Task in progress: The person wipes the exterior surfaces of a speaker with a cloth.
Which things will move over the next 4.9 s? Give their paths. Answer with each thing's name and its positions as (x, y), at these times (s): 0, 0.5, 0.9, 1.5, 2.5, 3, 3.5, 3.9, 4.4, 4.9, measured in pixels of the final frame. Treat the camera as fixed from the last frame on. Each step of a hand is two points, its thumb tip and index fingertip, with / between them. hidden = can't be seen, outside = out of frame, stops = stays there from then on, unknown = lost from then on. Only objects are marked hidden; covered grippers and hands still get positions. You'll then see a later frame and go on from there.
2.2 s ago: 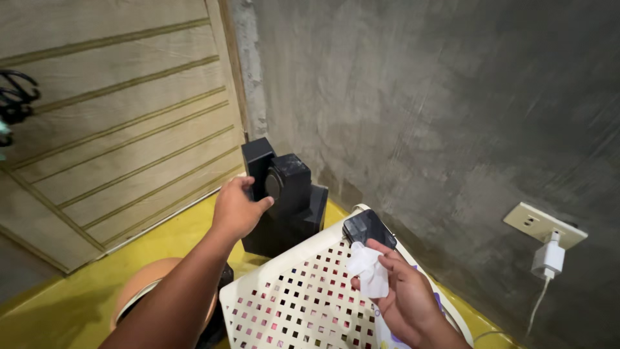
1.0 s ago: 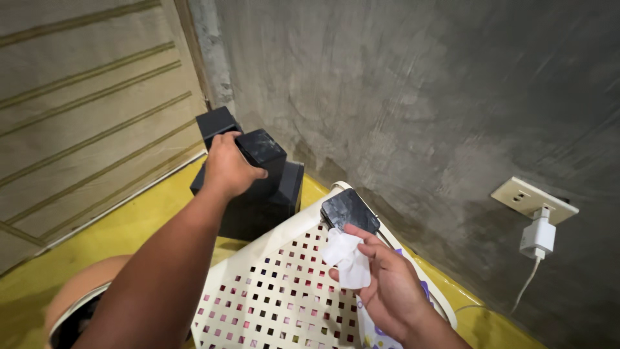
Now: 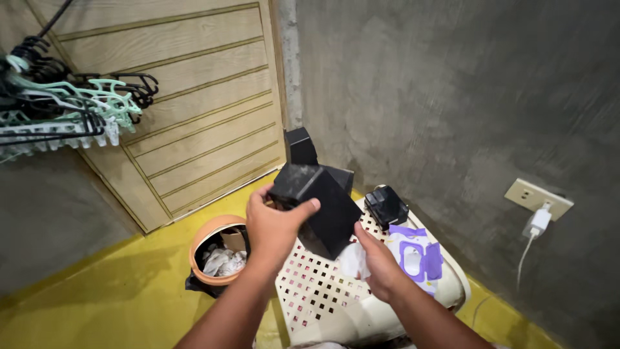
small black Sony speaker: (320, 208) (340, 249) (330, 265) (307, 263) (300, 266) (305, 265) (307, 267) (308, 276) (308, 275) (315, 278)
white wet wipe: (354, 261) (366, 290) (364, 303) (363, 275) (329, 277) (357, 247) (335, 257) (336, 266) (315, 285) (351, 257)
left hand: (316, 201)/(273, 186) (304, 239)/(307, 233) (302, 276)/(295, 225) (315, 307)/(270, 230) (307, 310)/(279, 237) (308, 307)/(275, 234) (307, 307)/(287, 239) (307, 318)/(289, 247) (305, 317)/(294, 251) (309, 316)/(296, 251)
right hand: (358, 226)/(342, 231) (359, 254)/(338, 255) (352, 267)/(334, 268) (372, 261)/(355, 250) (339, 276)/(330, 263) (368, 248)/(364, 237) (338, 264)/(339, 253) (341, 270)/(339, 259) (323, 292)/(320, 283) (352, 256)/(350, 250)

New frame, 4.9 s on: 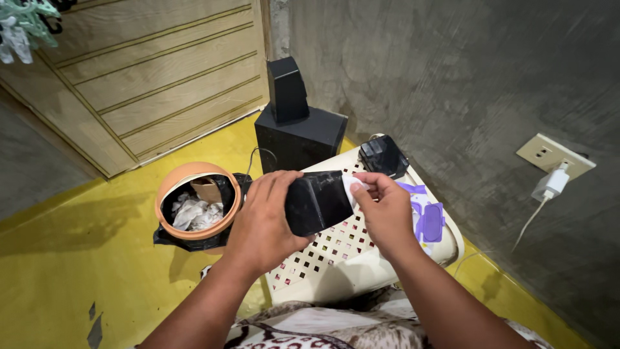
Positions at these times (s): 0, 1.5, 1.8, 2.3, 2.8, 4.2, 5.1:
small black Sony speaker: (317, 203) (317, 202) (317, 205) (305, 196) (309, 192) (308, 219) (305, 221)
white wet wipe: (353, 187) (311, 216) (372, 185) (329, 202) (363, 180) (354, 187) (347, 189)
left hand: (310, 237)/(298, 175) (304, 237)/(308, 181) (304, 242)/(300, 171) (311, 236)/(285, 167) (316, 230)/(279, 162) (317, 216)/(275, 175) (311, 216)/(282, 175)
right hand: (354, 185)/(352, 180) (321, 230)/(317, 222) (392, 179)/(377, 165) (334, 214)/(333, 205) (366, 183)/(364, 170) (348, 192)/(355, 180) (355, 199)/(349, 177)

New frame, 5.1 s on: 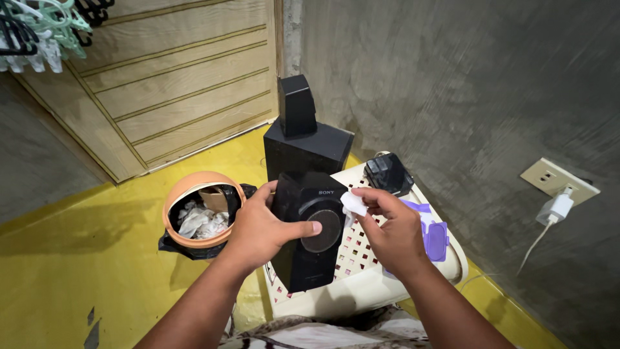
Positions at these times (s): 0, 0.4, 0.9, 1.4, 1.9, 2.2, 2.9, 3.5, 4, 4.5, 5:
small black Sony speaker: (310, 233) (309, 243) (302, 265) (311, 262) (315, 246) (316, 254) (317, 257) (314, 248) (331, 225) (337, 242) (317, 230)
white wet wipe: (353, 204) (349, 212) (327, 234) (347, 215) (355, 203) (342, 206) (361, 201) (340, 213) (354, 204) (356, 206) (319, 263)
left hand: (317, 229)/(290, 187) (318, 237)/(295, 197) (320, 260)/(287, 208) (325, 268)/(294, 202) (328, 234)/(288, 196) (332, 244)/(286, 202) (335, 254)/(292, 201) (331, 260)/(297, 195) (332, 263)/(318, 191) (322, 279)/(331, 207) (314, 271)/(317, 193)
right hand: (360, 213)/(355, 192) (356, 217)/(349, 204) (343, 238)/(326, 228) (352, 214)/(349, 196) (357, 209)/(357, 198) (350, 215)/(342, 203) (363, 203)/(361, 194) (350, 214)/(344, 202) (365, 213)/(361, 200) (366, 210)/(357, 201) (332, 267)/(322, 265)

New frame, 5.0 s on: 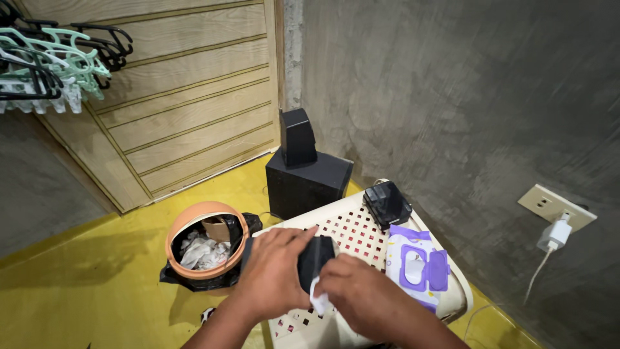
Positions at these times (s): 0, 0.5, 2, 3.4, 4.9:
small black Sony speaker: (316, 262) (309, 257) (333, 240) (308, 209) (321, 243)
white wet wipe: (319, 296) (368, 236) (379, 248) (395, 247) (383, 213)
left hand: (314, 303)/(315, 225) (301, 252)/(285, 196) (317, 289)/(295, 217) (277, 222)/(280, 221) (300, 254)/(283, 231)
right hand: (332, 300)/(321, 298) (382, 227)/(375, 224) (399, 244)/(387, 228) (409, 235)/(401, 220) (389, 211)/(393, 195)

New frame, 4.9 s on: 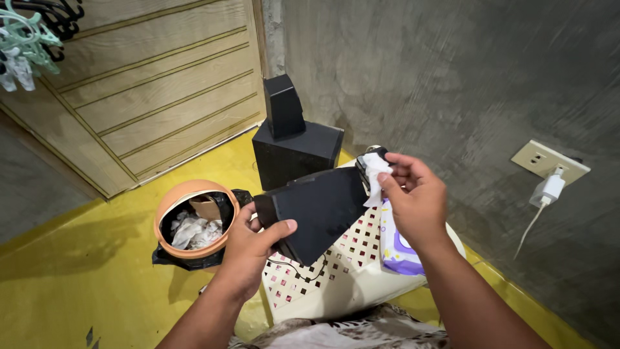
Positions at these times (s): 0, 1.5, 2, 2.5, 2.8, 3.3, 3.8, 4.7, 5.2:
small black Sony speaker: (312, 212) (310, 225) (316, 235) (328, 222) (336, 208) (337, 204) (341, 199) (330, 196) (314, 196)
white wet wipe: (375, 177) (333, 194) (311, 206) (295, 214) (287, 240) (304, 268) (288, 248) (298, 261) (314, 214)
left hand: (289, 224)/(271, 203) (306, 232)/(282, 205) (311, 235)/(285, 211) (286, 226)/(284, 205) (275, 216)/(297, 216) (262, 205)/(301, 212) (282, 218)/(307, 225) (286, 217)/(293, 209) (271, 201)/(275, 194)
right hand: (381, 175)/(385, 158) (340, 199)/(340, 190) (328, 208)/(315, 195) (324, 219)/(306, 208) (317, 240)/(294, 233) (328, 276)/(314, 264) (311, 253)/(305, 247) (316, 264)/(303, 259) (327, 220)/(322, 210)

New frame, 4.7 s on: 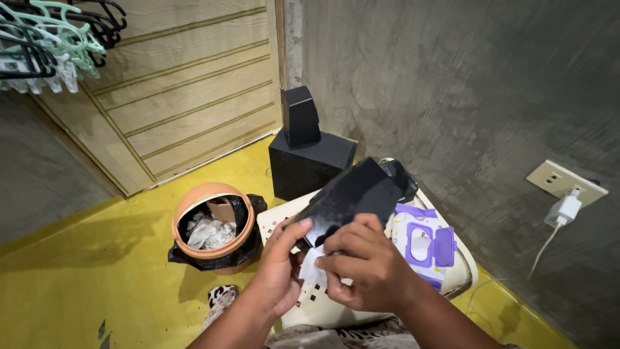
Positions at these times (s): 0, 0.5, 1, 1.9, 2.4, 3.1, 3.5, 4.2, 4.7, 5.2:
small black Sony speaker: (345, 207) (329, 205) (327, 219) (327, 203) (332, 218) (335, 222) (328, 218) (349, 212) (337, 221) (319, 218)
white wet wipe: (313, 267) (329, 222) (360, 199) (302, 258) (371, 196) (370, 194) (416, 185) (393, 227) (390, 234) (388, 199)
left hand: (302, 223)/(309, 216) (289, 208)/(292, 201) (294, 215)/(292, 203) (281, 209)/(290, 210) (292, 214)/(294, 212) (299, 221)/(295, 207) (316, 247)/(289, 196) (334, 273)/(300, 188) (302, 227)/(286, 202) (287, 220)/(272, 191)
right hand: (330, 271)/(318, 264) (342, 229)/(338, 219) (370, 207)/(369, 197) (325, 268)/(313, 257) (377, 208)/(377, 198) (374, 207)/(376, 202) (426, 181)/(419, 175) (400, 201)/(388, 185) (399, 202)/(387, 197) (401, 200)/(401, 191)

